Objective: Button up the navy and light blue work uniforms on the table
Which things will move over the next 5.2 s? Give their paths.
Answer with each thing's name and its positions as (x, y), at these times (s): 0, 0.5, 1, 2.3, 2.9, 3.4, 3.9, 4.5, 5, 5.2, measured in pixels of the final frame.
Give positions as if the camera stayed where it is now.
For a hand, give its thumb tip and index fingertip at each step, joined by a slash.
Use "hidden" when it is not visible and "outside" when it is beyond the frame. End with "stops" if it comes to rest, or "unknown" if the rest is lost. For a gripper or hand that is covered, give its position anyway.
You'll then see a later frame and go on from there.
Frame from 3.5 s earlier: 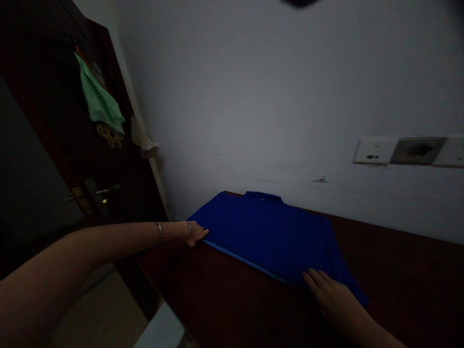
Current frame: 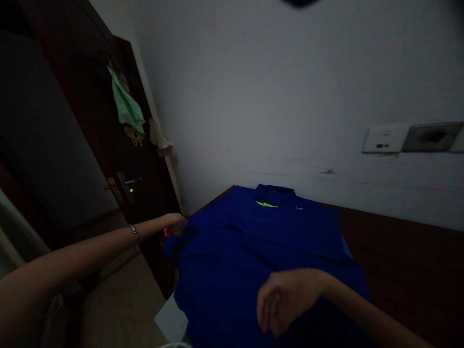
navy work shirt with reflective stripe: hidden hidden (263, 266) (267, 268) (267, 270) (266, 274) (268, 272) (262, 260) (266, 254) (270, 252)
right hand: (282, 339)/(263, 328) (289, 248)/(284, 248) (302, 220)/(303, 194) unknown

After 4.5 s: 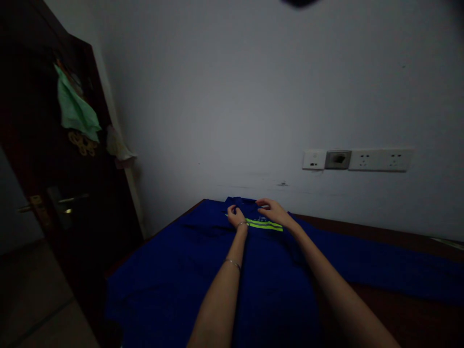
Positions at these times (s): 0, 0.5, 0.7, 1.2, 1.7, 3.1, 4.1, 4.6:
navy work shirt with reflective stripe: (228, 276) (232, 270) (234, 268) (233, 264) (232, 260) (235, 252) stops
left hand: (236, 209)/(236, 204) (251, 210)/(254, 211) (251, 209)/(256, 209) (244, 204)/(251, 203) (242, 199)/(248, 196) (247, 191)/(248, 194) (249, 193)/(251, 197) (249, 193)/(252, 197)
right hand: (260, 210)/(256, 204) (259, 213)/(252, 208) (259, 212)/(254, 207) (255, 207)/(254, 199) (253, 205)/(251, 201) (252, 198)/(248, 197) stops

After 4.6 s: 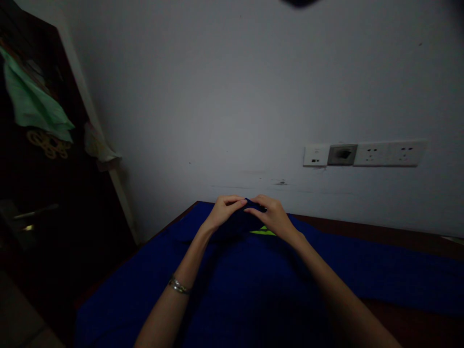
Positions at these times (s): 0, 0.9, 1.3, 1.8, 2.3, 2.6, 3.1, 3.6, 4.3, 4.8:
navy work shirt with reflective stripe: (232, 280) (233, 275) (231, 274) (231, 275) (231, 276) (233, 275) (232, 275) (232, 269) (230, 261) (230, 255)
left hand: (246, 203)/(249, 206) (246, 194)/(248, 198) (243, 195)/(245, 199) (244, 195)/(246, 196) (247, 199)/(250, 201) (247, 199)/(248, 202) (241, 202)/(245, 201) (244, 200)/(245, 203) (244, 196)/(245, 199) (245, 195)/(246, 198)

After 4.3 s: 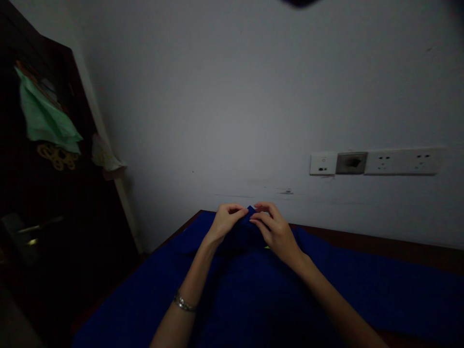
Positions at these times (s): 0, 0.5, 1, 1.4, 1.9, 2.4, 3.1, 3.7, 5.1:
navy work shirt with reflective stripe: (236, 286) (236, 279) (236, 275) (237, 269) (236, 269) (236, 269) (235, 271) (235, 270) (237, 268)
right hand: (256, 221)/(250, 220) (257, 218)/(251, 218) (251, 220)/(250, 211) (251, 220)/(251, 219) (257, 223)/(250, 223) (257, 222)/(253, 214) stops

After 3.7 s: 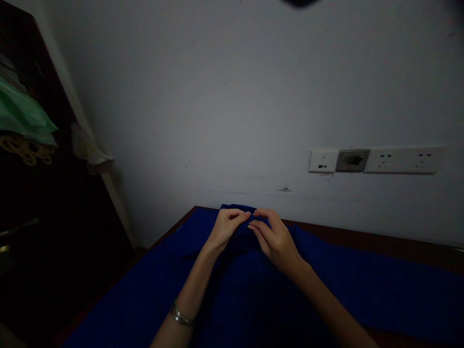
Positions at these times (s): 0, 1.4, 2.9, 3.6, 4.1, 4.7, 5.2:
left hand: (251, 214)/(253, 219) (248, 222)/(252, 222) (244, 224)/(246, 226) (248, 221)/(248, 226) (248, 222)/(249, 225) (247, 223)/(251, 222) (250, 227)/(254, 229)

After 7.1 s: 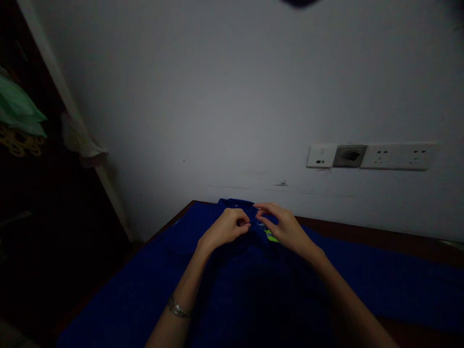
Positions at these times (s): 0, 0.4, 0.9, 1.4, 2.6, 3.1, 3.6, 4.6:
navy work shirt with reflective stripe: (231, 282) (230, 283) (230, 285) (230, 286) (234, 285) (219, 291) stops
left hand: (249, 226)/(251, 228) (250, 232)/(251, 234) (247, 232)/(249, 236) (247, 230)/(248, 233) (234, 210)/(234, 199) (80, 200)/(72, 198) (141, 209)/(142, 205) (184, 230)/(188, 226)
right hand: (262, 218)/(254, 207) (259, 226)/(249, 212) (256, 231)/(246, 214) (253, 228)/(248, 218) (269, 206)/(272, 200) (280, 203)/(281, 197) (272, 212)/(270, 206) (221, 227)/(214, 225)

